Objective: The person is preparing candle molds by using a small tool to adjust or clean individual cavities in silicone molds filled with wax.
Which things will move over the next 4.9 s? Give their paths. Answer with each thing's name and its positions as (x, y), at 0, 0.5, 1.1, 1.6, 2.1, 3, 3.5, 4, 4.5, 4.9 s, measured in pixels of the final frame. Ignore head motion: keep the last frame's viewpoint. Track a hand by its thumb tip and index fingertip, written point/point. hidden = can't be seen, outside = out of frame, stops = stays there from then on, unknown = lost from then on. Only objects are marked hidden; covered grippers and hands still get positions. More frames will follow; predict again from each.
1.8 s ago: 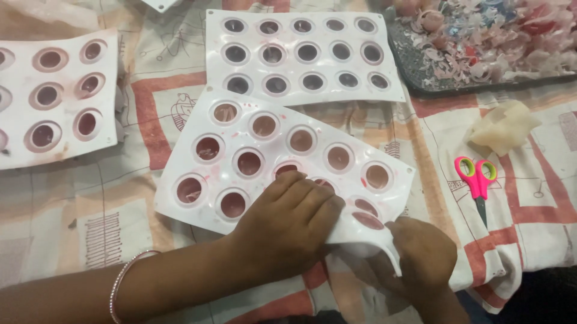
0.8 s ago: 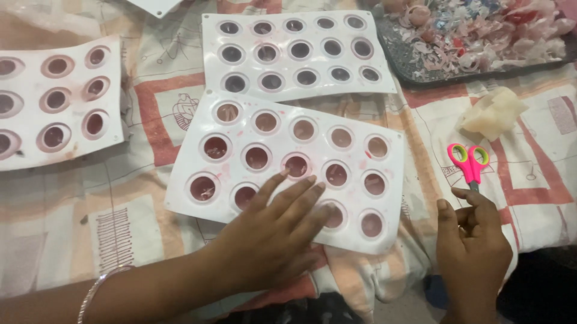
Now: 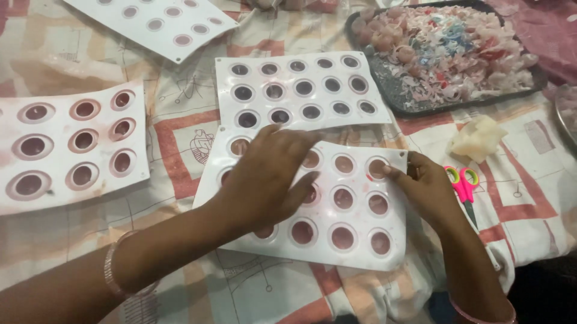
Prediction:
white silicone mold with reddish-brown wax: (305, 193) (304, 191) (300, 188) (297, 184) (298, 183) (300, 190) (304, 187) (302, 188) (313, 177) (313, 177)
left hand: (313, 180)/(321, 134) (373, 156)/(390, 137) (373, 144)/(374, 144) (371, 134)/(369, 144) (379, 130)/(359, 139) (360, 176)/(358, 157) (359, 177)/(365, 157) (379, 145)/(363, 145) (320, 106)/(319, 99) (277, 55)/(266, 55)
right hand: (385, 173)/(384, 172) (382, 183)/(376, 161) (377, 190)/(373, 172) (369, 194)/(382, 179) (377, 171)/(385, 160) (411, 146)/(393, 149) (414, 138)/(391, 148) (410, 145)/(391, 153) (399, 120)/(411, 148) (393, 87)/(394, 105)

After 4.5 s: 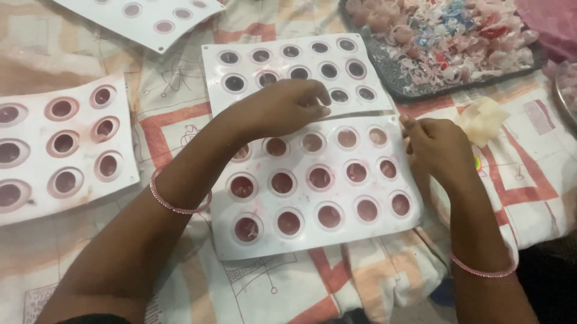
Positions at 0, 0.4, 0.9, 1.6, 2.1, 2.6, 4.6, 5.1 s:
white silicone mold with reddish-brown wax: (318, 178) (318, 178) (318, 178) (318, 178) (318, 178) (318, 178) (334, 182) (277, 71)
white silicone mold with dark purple wax: (299, 74) (299, 74) (296, 76) (298, 78) (302, 80) (297, 84) outside (146, 227)
left hand: (323, 111)/(321, 102) (274, 57)/(262, 57) (226, 59)/(201, 53) (201, 20)/(233, 31) (222, 34)/(243, 38) (212, 33)/(239, 44) outside unknown
right hand: (404, 118)/(416, 146) (398, 84)/(399, 103) (382, 71)/(382, 92) (365, 79)/(373, 99) (366, 79)/(373, 98) (360, 83)/(369, 98) (330, 138)/(336, 127) (270, 24)/(271, 1)

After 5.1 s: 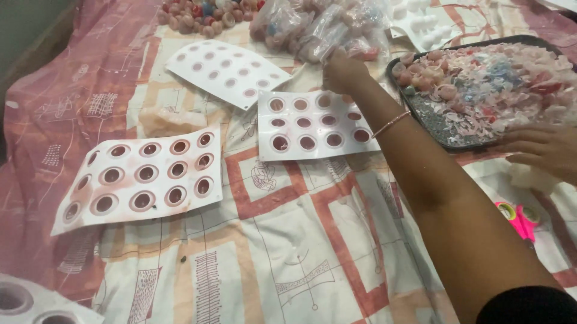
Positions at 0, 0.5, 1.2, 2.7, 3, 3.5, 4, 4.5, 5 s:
white silicone mold with reddish-brown wax: (327, 121) (326, 127) (324, 136) stops
white silicone mold with dark purple wax: (198, 217) (340, 138) (328, 237) (317, 225) (320, 223) (321, 221) (320, 216) stops
wooden toothpick: hidden hidden hidden hidden (459, 271) (459, 271) (451, 260) (444, 241) (416, 240)
right hand: (324, 85)/(328, 67) (383, 170)/(369, 180) (483, 265)/(475, 276) (383, 287)/(388, 260) (397, 291)/(404, 252) (410, 298)/(408, 258) (454, 266)/(460, 266) (446, 251)/(439, 239) (414, 243)/(419, 234)

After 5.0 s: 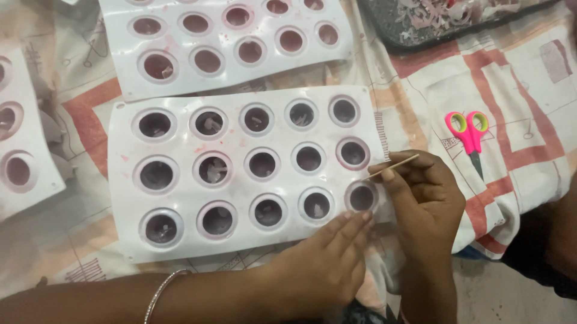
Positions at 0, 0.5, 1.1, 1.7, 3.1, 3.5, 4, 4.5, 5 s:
wooden toothpick: (390, 167) (399, 171) (401, 171) (426, 172) (389, 174) (375, 178) (385, 180) (399, 158) (402, 156)
left hand: (349, 283)/(357, 240) (351, 279)/(347, 248) (351, 279)/(350, 245) (352, 279)/(356, 242) (350, 275)/(355, 238) (351, 273)/(350, 242) (353, 275)/(356, 242) (355, 279)/(354, 251) (353, 275)/(357, 245)
right hand: (387, 171)/(393, 157) (403, 169)/(406, 162) (401, 170)/(407, 165) (427, 171)/(431, 166) (392, 174)/(391, 171) (379, 177)/(373, 177) (397, 174)/(385, 167) (402, 161)/(400, 156) (407, 160)/(402, 157)

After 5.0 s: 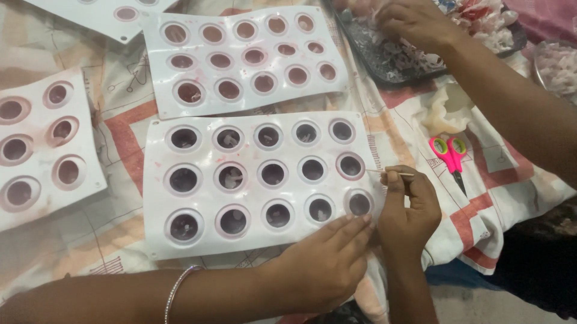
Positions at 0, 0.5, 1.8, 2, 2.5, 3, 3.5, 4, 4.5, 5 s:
wooden toothpick: (389, 172) (381, 180) (370, 157) (367, 150) (358, 158) (384, 161) (382, 147) (364, 153) (372, 160) (371, 156)
left hand: (351, 280)/(353, 252) (356, 277)/(360, 246) (357, 275)/(359, 243) (356, 274)/(361, 242) (354, 275)/(358, 245) (352, 273)/(359, 243) (358, 273)/(367, 236) (361, 273)/(361, 244) stops
right hand: (394, 175)/(390, 173) (388, 183)/(388, 181) (373, 161)/(374, 158) (373, 154)/(373, 149) (370, 164)/(365, 155) (398, 163)/(395, 155) (390, 155)/(391, 146) (378, 161)/(372, 152) (388, 167)/(386, 158) (380, 164)/(378, 153)

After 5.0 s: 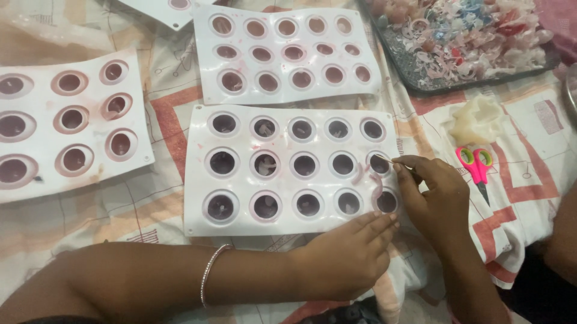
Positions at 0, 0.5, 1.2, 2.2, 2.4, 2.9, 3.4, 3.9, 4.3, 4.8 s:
wooden toothpick: (391, 161) (388, 160) (398, 181) (382, 162) (384, 172) (381, 177) (384, 103) (376, 112) (371, 116) (367, 114)
left hand: (373, 273)/(377, 246) (371, 276)/(375, 247) (373, 275)/(377, 247) (373, 273)/(378, 246) (376, 273)/(381, 245) (376, 273)/(383, 243) (373, 266)/(380, 236) (369, 250)/(384, 229) (368, 248)/(384, 232) (371, 260)/(375, 243)
right hand: (399, 170)/(398, 159) (394, 168)/(394, 157) (408, 191)/(408, 177) (395, 172)/(396, 162) (399, 179)/(399, 169) (393, 186)/(394, 174) (394, 98)/(392, 95) (386, 108)/(385, 103) (383, 111)/(376, 109) (377, 111)/(371, 109)

